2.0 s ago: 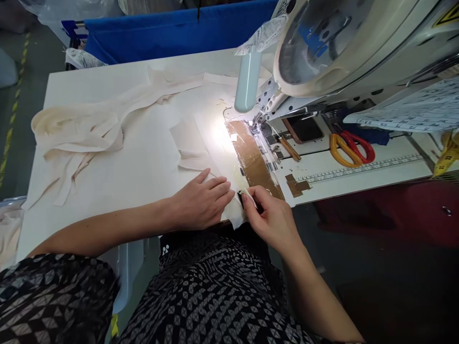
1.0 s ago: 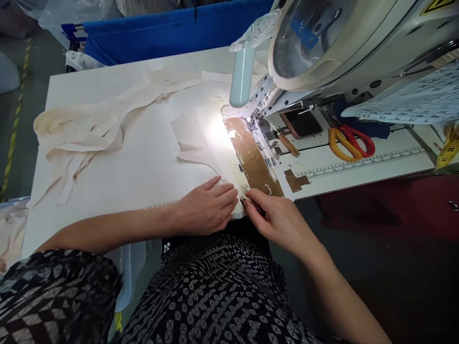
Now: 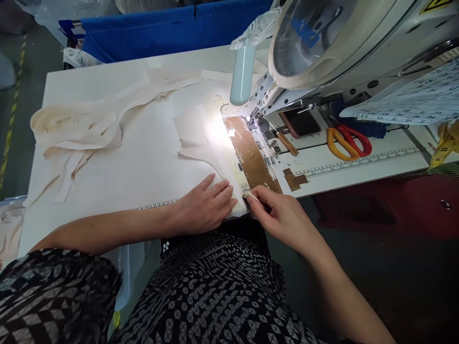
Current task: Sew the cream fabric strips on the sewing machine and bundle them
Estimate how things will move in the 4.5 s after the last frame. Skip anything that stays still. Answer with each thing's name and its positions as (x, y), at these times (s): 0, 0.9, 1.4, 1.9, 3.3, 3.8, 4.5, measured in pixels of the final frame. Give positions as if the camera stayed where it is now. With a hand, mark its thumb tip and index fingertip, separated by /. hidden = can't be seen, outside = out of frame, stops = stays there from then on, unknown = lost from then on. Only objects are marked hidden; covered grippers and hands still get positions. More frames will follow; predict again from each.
small black tool with cream wrap: (248, 197) (250, 189) (235, 175) (233, 173) (252, 196) (249, 195) (241, 181)
cream fabric piece: (212, 155) (211, 146) (207, 139) (206, 140) (212, 147) (214, 148) (211, 144)
left hand: (227, 212)/(234, 199) (224, 202)/(227, 182) (222, 194)/(227, 180) (221, 195)/(224, 181) (222, 198)/(230, 188) (228, 212)/(238, 197) (221, 189)/(228, 176)
right hand: (249, 198)/(258, 209) (250, 187)/(253, 196) (235, 175)/(240, 185) (230, 174)/(237, 182) (252, 197)/(262, 209) (248, 195)/(254, 205) (241, 180)/(246, 188)

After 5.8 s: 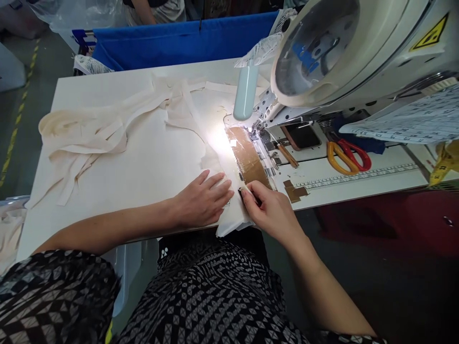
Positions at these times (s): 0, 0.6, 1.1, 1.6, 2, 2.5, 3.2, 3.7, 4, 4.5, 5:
small black tool with cream wrap: (244, 191) (248, 201) (255, 201) (240, 182) (234, 180) (234, 180) (242, 185) (240, 188) (243, 193) (245, 193) (256, 205)
left hand: (224, 207)/(232, 192) (223, 208)/(232, 194) (229, 219)/(238, 204) (215, 194)/(226, 184) (217, 198)/(227, 186) (218, 199)/(227, 185) (218, 201)/(228, 185) (217, 203)/(232, 190) (217, 204)/(231, 190) (225, 206)/(233, 194) (225, 206)/(234, 195)
right hand: (243, 192)/(252, 202) (246, 202)/(256, 211) (255, 202)/(260, 211) (242, 184)/(243, 191) (235, 181)/(234, 180) (233, 182)/(233, 183) (243, 185)/(244, 188) (241, 188)/(240, 191) (243, 192)/(247, 199) (245, 194)/(245, 196) (255, 205)/(255, 212)

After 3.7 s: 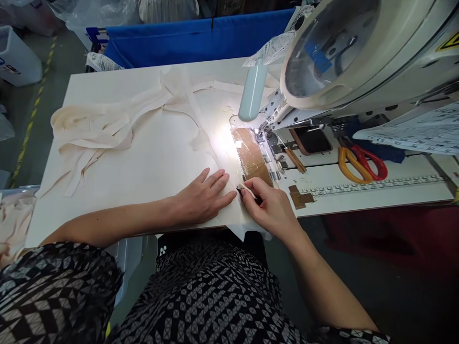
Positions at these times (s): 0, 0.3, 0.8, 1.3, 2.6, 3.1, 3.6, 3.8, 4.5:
small black tool with cream wrap: (242, 190) (245, 195) (247, 196) (257, 209) (256, 204) (255, 197) (256, 202) (262, 206) (246, 186)
cream fabric piece: (218, 156) (218, 157) (222, 160) (224, 163) (228, 158) (229, 158) (229, 159) (228, 160) (225, 158)
right hand: (243, 190)/(242, 193) (244, 195)/(248, 202) (247, 196)/(247, 199) (256, 208)/(256, 216) (256, 205)/(257, 213) (257, 197)/(253, 201) (258, 204)/(261, 213) (263, 206)/(270, 216) (246, 187)/(245, 192)

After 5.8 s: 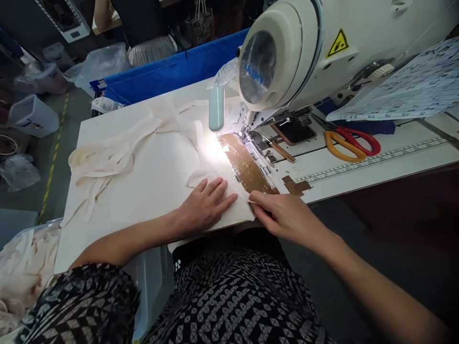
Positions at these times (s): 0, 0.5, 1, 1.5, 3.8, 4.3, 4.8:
small black tool with cream wrap: (253, 203) (253, 200) (252, 202) (259, 203) (242, 263) (220, 251) (218, 264)
cream fabric piece: (215, 170) (219, 173) (218, 174) (219, 175) (196, 224) (196, 234) (201, 234)
left hand: (222, 208)/(234, 195) (231, 217)/(243, 203) (230, 217)/(243, 203) (231, 218)/(244, 204) (180, 273)/(181, 271) (174, 282)/(163, 299) (176, 243)/(174, 237)
right hand: (252, 203)/(259, 212) (253, 200)/(255, 207) (251, 202)/(254, 208) (261, 204)/(266, 212) (243, 258)/(244, 262) (219, 252)/(223, 254) (213, 268)/(220, 269)

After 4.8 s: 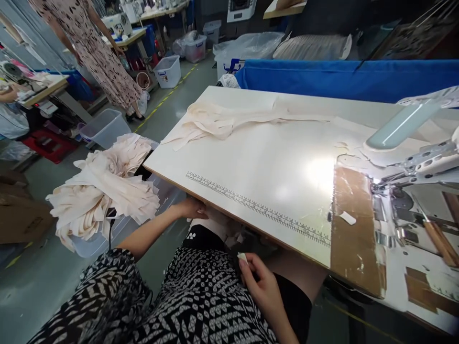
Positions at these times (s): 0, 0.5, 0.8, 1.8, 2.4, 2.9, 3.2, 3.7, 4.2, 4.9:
small black tool with cream wrap: (242, 259) (292, 243) (302, 240) (318, 245) (388, 315) (424, 308) (324, 199) (316, 194) (320, 205) (320, 207)
cream fabric piece: hidden (221, 122) (235, 129) (294, 206) (327, 247) (313, 238) (299, 232) (300, 232) (301, 235) (299, 237)
left hand: (209, 216)/(209, 211) (214, 148)/(220, 143) (222, 139)/(223, 143) (276, 172)/(283, 171) (307, 202)/(309, 194) (296, 223)/(306, 204) (296, 221)/(308, 203) (296, 224)/(307, 202) (296, 222)/(307, 203) (292, 224)/(309, 205)
right hand: (239, 257)/(239, 264) (293, 240)/(287, 242) (302, 234)/(293, 237) (326, 238)/(308, 243) (394, 316)/(377, 311) (412, 301)/(402, 304) (322, 198)/(320, 207) (317, 194)/(318, 204) (318, 205)/(325, 218) (320, 206)/(324, 219)

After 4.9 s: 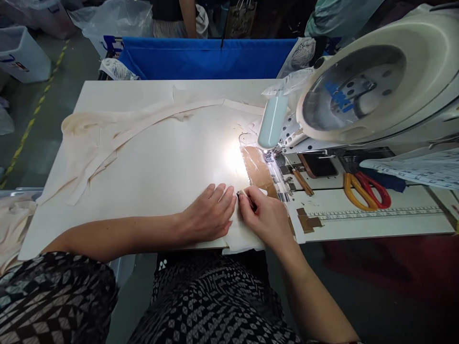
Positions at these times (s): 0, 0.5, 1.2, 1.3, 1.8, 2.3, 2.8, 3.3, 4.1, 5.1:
small black tool with cream wrap: (242, 196) (255, 219) (243, 197) (242, 197) (242, 197) (255, 211) (248, 208) (269, 230) (256, 222) (250, 206)
cream fabric piece: (240, 231) (241, 226) (239, 232) (238, 232) (239, 233) (240, 226) (238, 233) (244, 225) (242, 226) (238, 191)
left hand: (231, 220)/(235, 195) (230, 221)/(233, 197) (231, 220)/(235, 200) (231, 220)/(235, 200) (231, 220)/(234, 199) (231, 218)/(234, 203) (228, 221)/(239, 210) (231, 227)/(236, 209) (230, 227)/(240, 213) (231, 221)/(241, 210)
right hand: (242, 196)/(248, 207) (253, 216)/(262, 229) (244, 199)/(247, 206) (244, 200)/(250, 209) (241, 198)/(248, 207) (256, 213)/(259, 222) (248, 211)/(253, 221) (267, 232)/(277, 247) (256, 226)/(262, 236) (251, 207)/(260, 219)

